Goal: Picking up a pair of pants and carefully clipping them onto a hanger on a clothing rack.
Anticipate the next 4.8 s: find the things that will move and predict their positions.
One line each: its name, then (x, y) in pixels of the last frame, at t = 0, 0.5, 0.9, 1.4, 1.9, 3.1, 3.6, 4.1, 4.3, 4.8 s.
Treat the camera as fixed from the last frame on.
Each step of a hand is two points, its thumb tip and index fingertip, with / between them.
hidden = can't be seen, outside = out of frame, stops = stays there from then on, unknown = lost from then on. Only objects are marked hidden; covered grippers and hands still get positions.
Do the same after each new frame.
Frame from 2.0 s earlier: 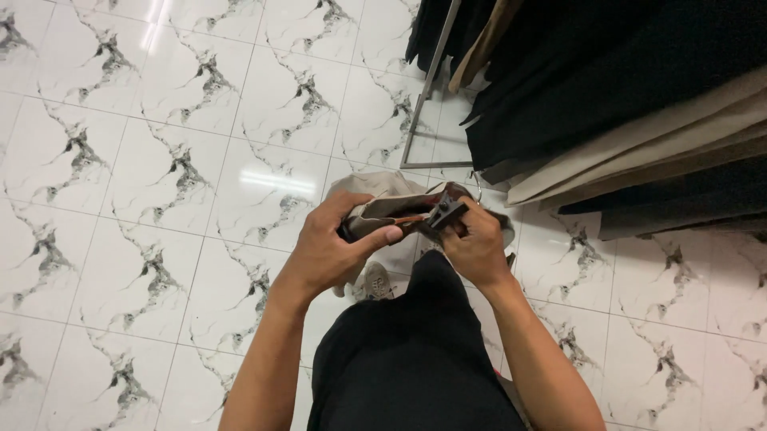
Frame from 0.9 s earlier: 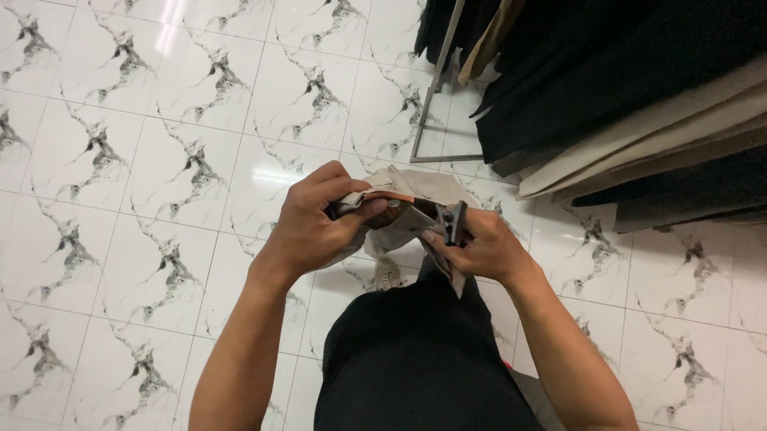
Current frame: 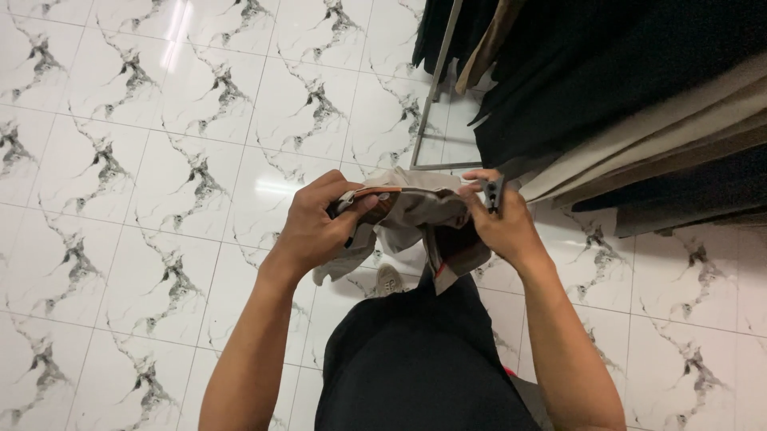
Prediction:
light grey pants: (413, 218) (425, 218) (421, 217) (419, 212) (425, 217) (413, 211) (397, 213) (410, 213) (412, 218) (393, 222)
black and metal clip hanger: (494, 195) (484, 200) (467, 210) (487, 224) (499, 201) (450, 186) (411, 166) (405, 173) (412, 180) (392, 180)
left hand: (377, 200)/(375, 197) (401, 210)/(404, 206) (408, 217)/(413, 211) (407, 217)/(413, 209) (416, 213)/(423, 207) (375, 186)/(378, 179) (288, 175)/(294, 173) (285, 198)/(297, 191) (293, 206)/(306, 201) (272, 209)/(286, 204)
right hand: (468, 191)/(466, 178) (489, 220)/(475, 156) (457, 212)/(443, 183) (453, 217)/(465, 188) (437, 209)/(443, 189) (473, 225)/(470, 230) (506, 186)/(516, 198) (529, 166)/(529, 169) (532, 163)/(544, 176) (495, 185)/(496, 186)

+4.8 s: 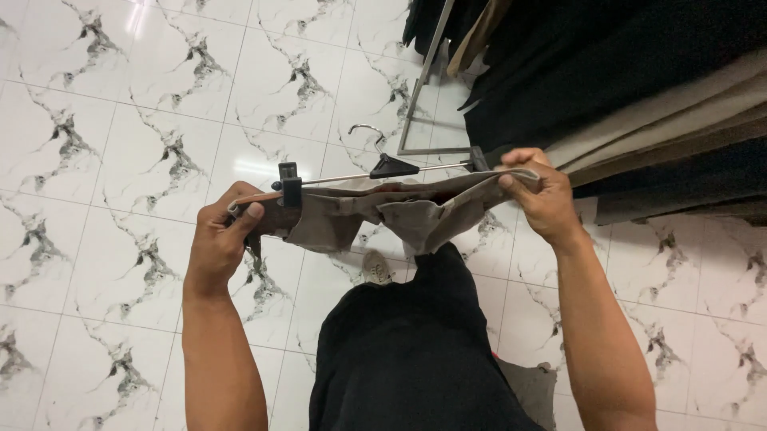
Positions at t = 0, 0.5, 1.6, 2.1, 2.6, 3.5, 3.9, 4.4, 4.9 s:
light grey pants: (389, 213) (396, 211) (489, 231) (461, 219) (447, 226) (475, 219) (480, 217) (484, 214) (477, 215)
black and metal clip hanger: (389, 169) (390, 180) (434, 183) (431, 172) (415, 182) (441, 177) (437, 174) stops
left hand: (260, 198)/(275, 193) (265, 221)/(277, 210) (496, 204)/(495, 197) (449, 187)/(459, 187) (436, 192)/(441, 203) (460, 164)/(475, 151) (483, 175)/(485, 142) (481, 165)/(487, 139) (482, 152)/(490, 138)
right hand: (494, 176)/(494, 177) (498, 166)/(514, 196) (513, 189)/(540, 199) (510, 222)/(508, 219) (501, 213)/(503, 206) (521, 191)/(511, 175) (517, 176)/(517, 170) (517, 165)/(516, 160) (518, 167)/(513, 170)

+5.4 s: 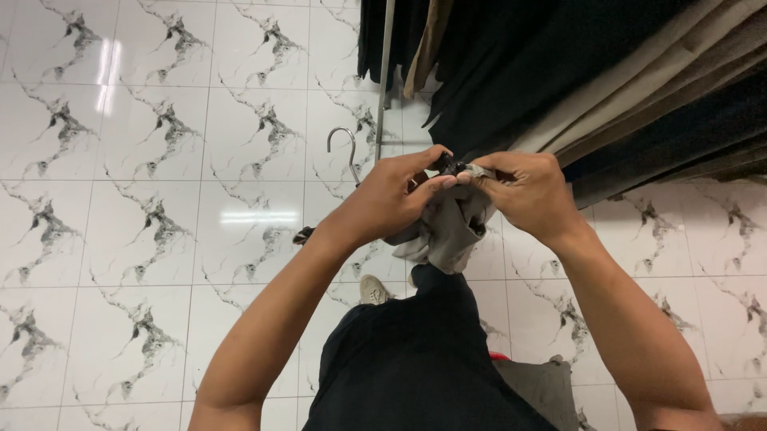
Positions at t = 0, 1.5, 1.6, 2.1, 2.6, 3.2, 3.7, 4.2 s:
light grey pants: (439, 230) (652, 195) (676, 188) (683, 181) (679, 205) (693, 203) (617, 196) (700, 218)
black and metal clip hanger: (383, 186) (713, 168) (740, 162) (748, 153) (756, 154) (748, 161) (625, 154) (619, 157)
left hand: (447, 181)/(448, 150) (591, 151)/(593, 146) (631, 155)/(636, 150) (681, 134)/(686, 131) (658, 144)/(659, 146) (631, 149)/(627, 153) (511, 160)/(515, 162) (720, 148)/(729, 106)
right hand: (459, 172)/(461, 175) (757, 198)/(766, 184) (729, 181)/(739, 156) (682, 149)/(687, 119) (699, 157)/(706, 136) outside/(742, 140) (704, 166)/(704, 169) (718, 152)/(730, 150)

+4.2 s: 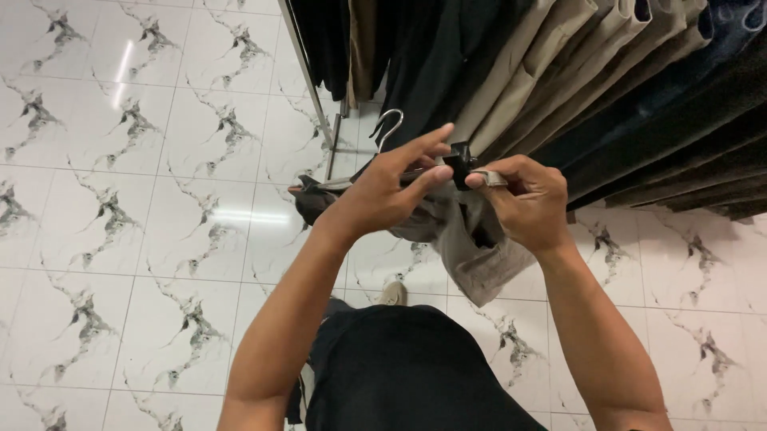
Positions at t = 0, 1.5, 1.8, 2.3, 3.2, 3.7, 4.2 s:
light grey pants: (455, 237) (471, 239) (476, 238) (464, 232) (438, 223) (442, 224) (432, 229)
black and metal clip hanger: (378, 170) (422, 177) (407, 184) (407, 178) (393, 171) (395, 167) (392, 173)
left hand: (438, 167)/(442, 125) (492, 179)/(501, 157) (498, 172)/(503, 156) (505, 184)/(516, 159) (481, 174)/(480, 151) (477, 169)/(486, 150) (478, 187)/(481, 160)
right hand: (471, 172)/(480, 170) (512, 180)/(515, 190) (511, 181)/(512, 190) (517, 190)/(531, 188) (490, 186)/(491, 190) (487, 180)/(487, 187) (474, 208)/(482, 182)

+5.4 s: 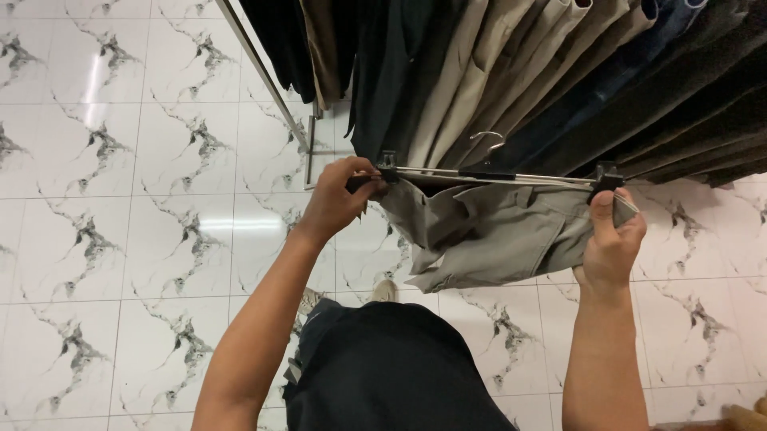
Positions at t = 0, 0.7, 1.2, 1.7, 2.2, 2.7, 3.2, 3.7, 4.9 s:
light grey pants: (491, 230) (397, 220) (327, 212) (299, 186) (283, 177) (261, 175) (263, 173) (273, 162) (222, 174)
black and metal clip hanger: (489, 175) (428, 185) (369, 159) (380, 163) (354, 157) (356, 159) (369, 148) (353, 139) (307, 158)
left hand: (383, 187)/(376, 173) (385, 188)/(388, 185) (288, 164)/(294, 162) (265, 147)/(256, 136) (259, 125)/(262, 124) (245, 119)/(256, 123) (242, 106)/(246, 109) (219, 107)/(226, 99) (186, 137)/(183, 132)
right hand: (604, 194)/(605, 203) (427, 188)/(434, 154) (336, 167)/(329, 163) (305, 142)/(296, 140) (293, 127)/(292, 107) (276, 121)/(278, 106) (268, 126)/(271, 91) (320, 130)/(318, 134) (267, 150)/(285, 147)

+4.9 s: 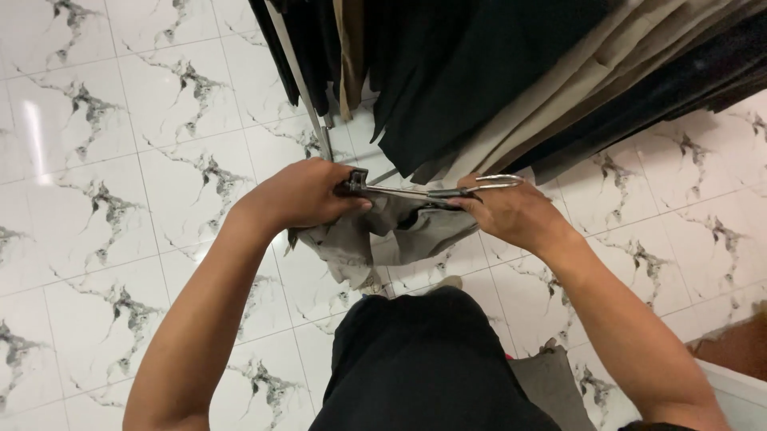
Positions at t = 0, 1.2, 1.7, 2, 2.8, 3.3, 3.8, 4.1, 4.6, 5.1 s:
light grey pants: (401, 233) outside outside outside outside (448, 1) (443, 48) (443, 48) (437, 73) (404, 152)
black and metal clip hanger: (446, 190) (454, 4) outside outside outside outside hidden hidden hidden hidden
left hand: (362, 206)/(347, 200) (488, 51)/outside (537, 16)/outside (494, 23)/outside outside (443, 77)/(431, 76) (328, 191)/(329, 193) (270, 223)/(268, 230) (404, 93)/(410, 91) (408, 121)/(411, 114)
right hand: (452, 201)/(460, 191) outside outside outside (516, 1)/outside (480, 90)/(479, 94) (452, 140)/(453, 143) (376, 205)/(377, 209) (428, 102)/(456, 108) unknown

